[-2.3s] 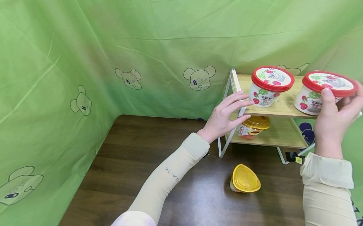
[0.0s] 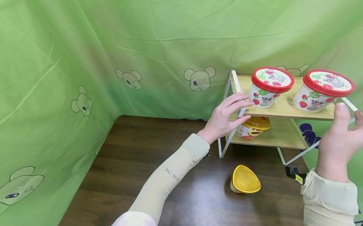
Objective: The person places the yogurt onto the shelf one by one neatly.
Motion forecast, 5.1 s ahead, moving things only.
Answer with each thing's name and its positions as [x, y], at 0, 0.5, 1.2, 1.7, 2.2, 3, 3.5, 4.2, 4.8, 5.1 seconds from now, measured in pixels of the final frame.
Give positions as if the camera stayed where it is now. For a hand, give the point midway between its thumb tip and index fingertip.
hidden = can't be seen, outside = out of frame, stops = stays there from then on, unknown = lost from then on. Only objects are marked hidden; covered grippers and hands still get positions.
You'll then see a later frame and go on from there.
right hand: outside [359, 106] [323, 113] [306, 123] [294, 134] [277, 151] [267, 158] [251, 168] [245, 175] [244, 176]

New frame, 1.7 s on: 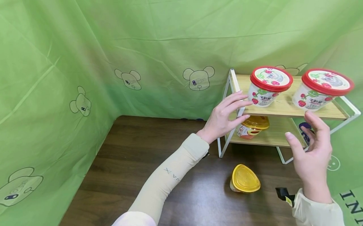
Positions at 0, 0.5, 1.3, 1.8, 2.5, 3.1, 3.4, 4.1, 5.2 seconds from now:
yogurt cup with yellow triangular lid: [244, 180] [244, 180] [244, 180] [244, 180] [244, 180] [245, 179] [244, 178] [245, 178] [251, 172]
right hand: [304, 122] [293, 133] [276, 150] [266, 157] [250, 167] [244, 174] [243, 175] [243, 176] [252, 170]

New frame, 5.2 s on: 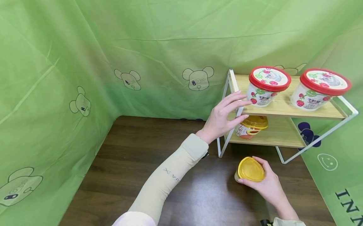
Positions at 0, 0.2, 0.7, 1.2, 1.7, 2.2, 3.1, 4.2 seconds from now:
yogurt cup with yellow triangular lid: [250, 171] [252, 169] [256, 166] [262, 163] [271, 160] [276, 158] [284, 152] [291, 147]
right hand: [251, 169] [254, 167] [261, 164] [266, 161] [277, 156] [283, 155] [294, 150] [300, 146]

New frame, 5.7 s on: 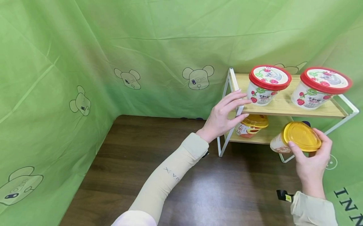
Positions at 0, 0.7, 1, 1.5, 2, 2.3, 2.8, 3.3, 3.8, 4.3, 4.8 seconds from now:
yogurt cup with yellow triangular lid: [296, 138] [296, 132] [296, 131] [295, 130] [293, 129] [292, 128] [291, 127] stops
right hand: [310, 136] [309, 128] [308, 125] [307, 122] [307, 120] [306, 118] [305, 117] [304, 118] [304, 118] [305, 118] [319, 117]

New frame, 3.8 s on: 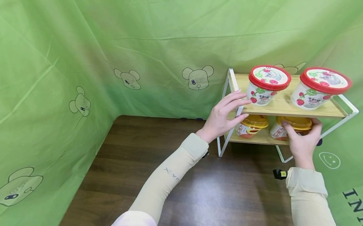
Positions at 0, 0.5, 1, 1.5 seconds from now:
right hand: [304, 118] [305, 118] [319, 117] [320, 120]

